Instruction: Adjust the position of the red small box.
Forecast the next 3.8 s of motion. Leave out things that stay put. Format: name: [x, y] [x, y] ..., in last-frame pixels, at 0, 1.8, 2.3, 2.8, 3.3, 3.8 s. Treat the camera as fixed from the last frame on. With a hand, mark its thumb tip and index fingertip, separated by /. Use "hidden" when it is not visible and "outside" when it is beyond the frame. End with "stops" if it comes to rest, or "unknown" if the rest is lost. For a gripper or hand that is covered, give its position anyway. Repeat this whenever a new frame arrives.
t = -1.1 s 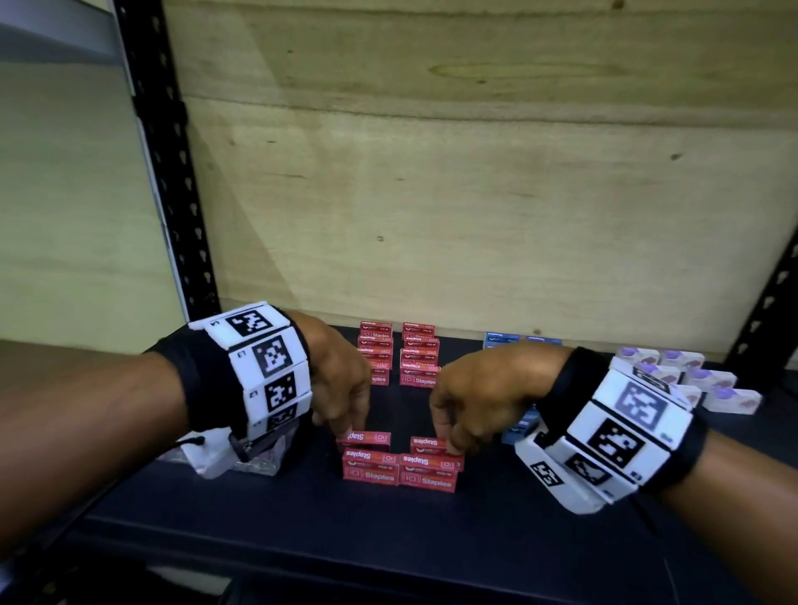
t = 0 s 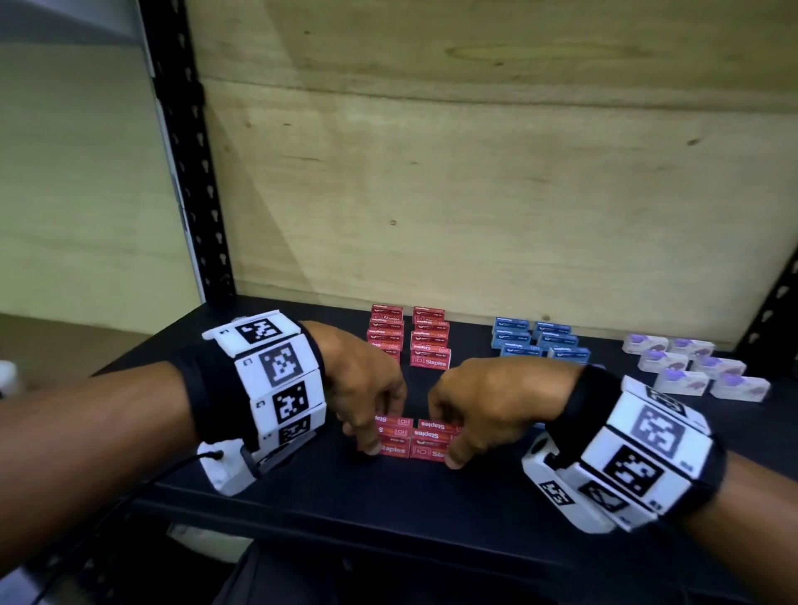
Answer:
red staples box: [388, 352] [388, 380] [383, 408] [384, 410] stops
red staples box: [430, 357] [435, 375] [444, 413] stops
left hand: [377, 455]/[391, 425] [370, 370]/[382, 370] [356, 408]/[379, 406] [363, 408]/[394, 409] [367, 412]/[400, 415] [359, 425]/[398, 414]
right hand: [445, 465]/[442, 437] [453, 371]/[454, 374] [469, 428]/[459, 421] [475, 425]/[450, 420] [468, 423]/[444, 420] [466, 435]/[439, 423]

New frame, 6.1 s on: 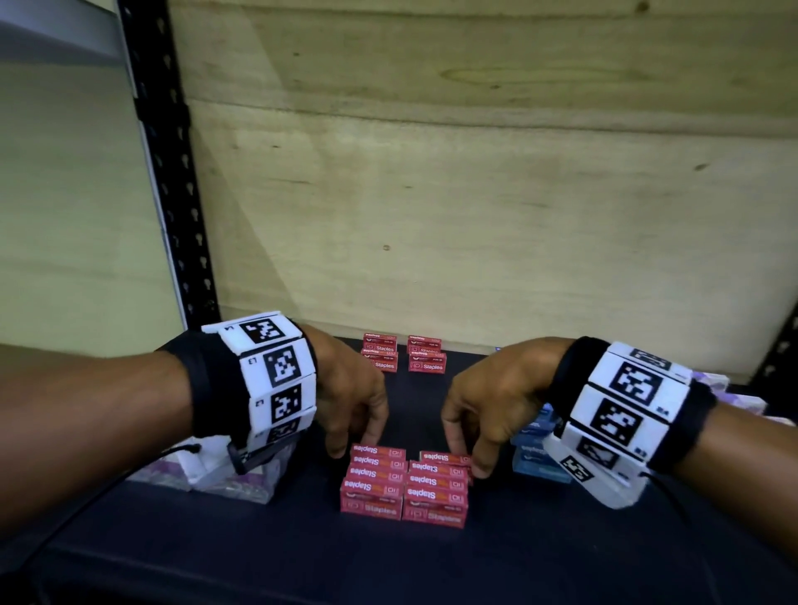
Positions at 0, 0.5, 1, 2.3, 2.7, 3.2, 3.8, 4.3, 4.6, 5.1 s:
red staples box: [382, 361] [382, 361] [382, 361] hidden [387, 379] [381, 430] [378, 440] [385, 443] stops
red staples box: [428, 362] [428, 362] [428, 362] [427, 363] [432, 383] [437, 435] [446, 450] stops
left hand: [341, 451]/[370, 445] [361, 454]/[385, 453] [348, 471]/[378, 457] unknown
right hand: [480, 475]/[457, 462] [473, 478]/[442, 464] [472, 485]/[440, 465] [443, 353]/[439, 350] [455, 385]/[448, 380] [460, 440]/[451, 430] [480, 462]/[449, 450] [469, 464]/[439, 453] [479, 455]/[444, 445] [446, 341]/[440, 331]

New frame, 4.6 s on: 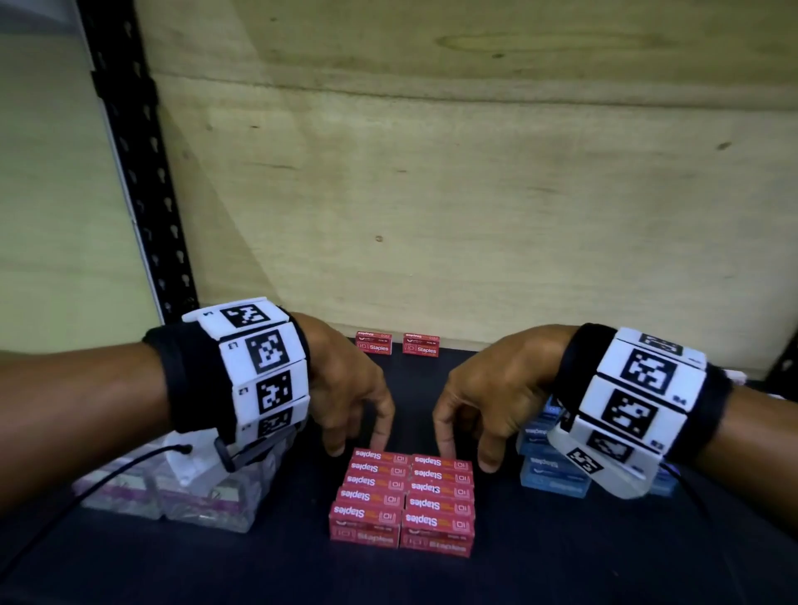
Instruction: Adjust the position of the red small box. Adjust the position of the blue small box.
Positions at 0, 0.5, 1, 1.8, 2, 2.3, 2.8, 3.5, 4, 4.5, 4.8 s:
red staples box: [374, 342] [374, 342] [374, 343] [381, 422] [381, 441] [373, 445] [374, 446] [382, 446] stops
red staples box: [421, 344] [421, 344] [420, 345] [442, 416] [443, 439] [447, 450] stops
left hand: [340, 450]/[380, 446] [359, 329]/[365, 322] [350, 331]/[363, 334] [365, 423]/[373, 413] [360, 448]/[370, 436] [340, 456]/[364, 446] [340, 448]/[375, 442] [357, 457]/[387, 452] [336, 447]/[388, 446] [497, 430]/[481, 411] [563, 490]/[550, 452]
right hand: [485, 469]/[445, 458] [445, 340]/[438, 328] [444, 339]/[442, 342] [466, 425]/[461, 416] [468, 447]/[461, 435] [480, 466]/[466, 451] [485, 469]/[449, 453] [474, 468]/[443, 455] [478, 458]/[439, 445] [593, 418]/[582, 404] [678, 485]/[659, 454]

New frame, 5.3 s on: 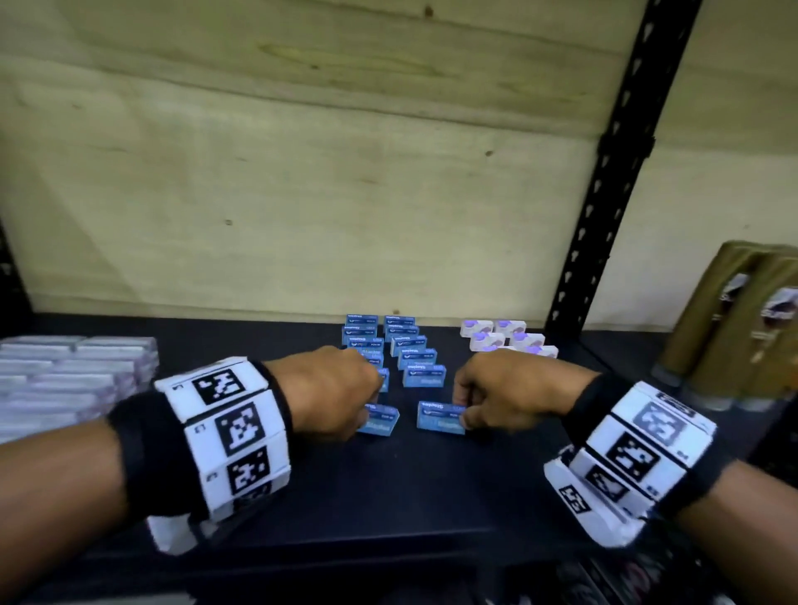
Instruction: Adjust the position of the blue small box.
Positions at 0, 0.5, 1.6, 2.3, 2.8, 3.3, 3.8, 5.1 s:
blue staples box: [378, 419] [388, 458] [392, 451] stops
blue staples box: [441, 418] [441, 458] [445, 451] stops
blue staples box: [383, 379] [383, 379] [383, 379] [383, 379] [368, 382] [371, 386] [373, 428] [385, 434]
blue staples box: [424, 375] [424, 375] [424, 375] [424, 375] [424, 377] [425, 380] [441, 417] [450, 434]
left hand: [368, 410]/[363, 409] [384, 443]/[393, 429] [378, 449]/[386, 428] [382, 394]/[376, 379] [355, 379]/[350, 362] [361, 388]/[354, 373] [355, 430]/[360, 413] [361, 431]/[395, 429]
right hand: [459, 420]/[463, 417] [460, 463]/[458, 457] [464, 456]/[455, 444] [464, 411]/[463, 409] [439, 376]/[437, 354] [438, 376]/[437, 368] [455, 414]/[450, 409] [475, 439]/[455, 436]

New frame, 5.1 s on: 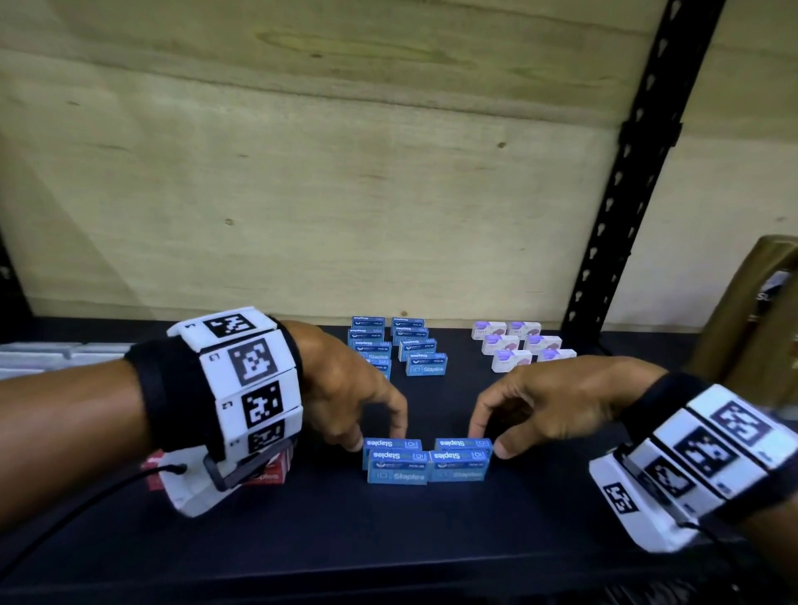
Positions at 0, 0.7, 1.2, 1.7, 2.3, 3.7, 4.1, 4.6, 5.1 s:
blue staples box: [378, 367] [378, 367] [378, 367] [378, 367] [378, 367] [378, 412] [380, 436] [384, 437] [399, 434]
blue staples box: [426, 364] [426, 364] [426, 364] [426, 364] [426, 364] [446, 408] [463, 431] [463, 434] [453, 433]
left hand: [367, 444]/[404, 441] [362, 488]/[383, 446] [408, 480]/[389, 440] [409, 481]/[391, 444] [379, 420]/[364, 388] [373, 411]/[366, 405] [370, 442]/[373, 429] [360, 439]/[397, 433] [381, 439]/[417, 430]
right hand: [490, 453]/[469, 448] [489, 480]/[470, 445] [463, 489]/[451, 448] [455, 480]/[451, 445] [442, 385]/[462, 383] [461, 408]/[457, 401] [479, 435]/[472, 429] [492, 436]/[466, 430] [479, 437]/[454, 435]

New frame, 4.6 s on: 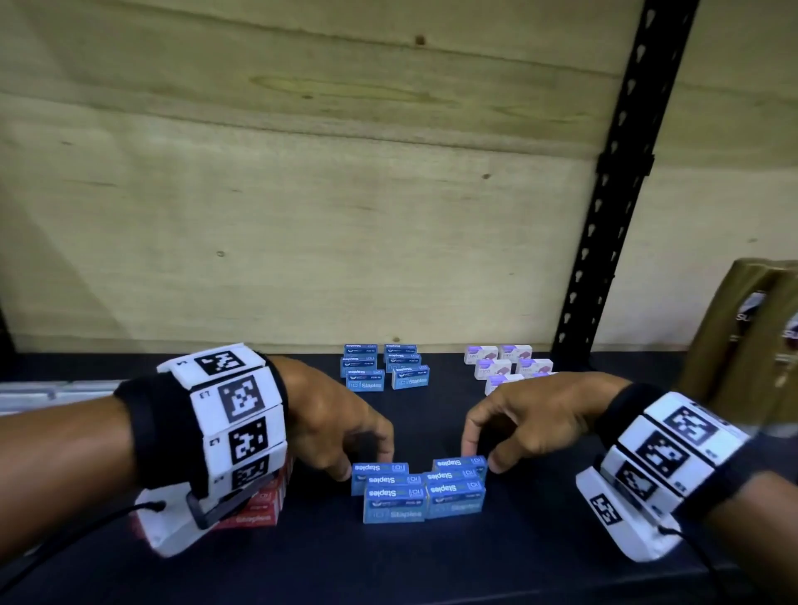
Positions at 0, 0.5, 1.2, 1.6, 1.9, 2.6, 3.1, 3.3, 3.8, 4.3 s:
blue staples box: [379, 472] [394, 468] stops
blue staples box: [365, 380] [365, 380] [365, 380] [365, 377] [373, 390] [379, 452] [376, 461] [382, 460] [393, 457] [395, 458]
blue staples box: [410, 377] [410, 377] [410, 377] [409, 377] [410, 384] [447, 444] [453, 453] [450, 454] stops
left hand: [354, 475]/[392, 466] [376, 474]/[412, 463] [356, 380]/[354, 363] [351, 376]/[353, 367] [363, 394]/[357, 383] [366, 462]/[364, 445] [352, 464]/[387, 456] [359, 464]/[394, 456] [374, 461]/[402, 452] [388, 514]/[384, 457]
right hand: [488, 466]/[462, 461] [475, 468]/[450, 467] [439, 380]/[432, 366] [429, 374]/[422, 365] [425, 386]/[427, 382] [468, 450]/[463, 441] [483, 456]/[455, 453] [473, 459]/[449, 457] [470, 461]/[445, 459] [477, 518]/[456, 460]

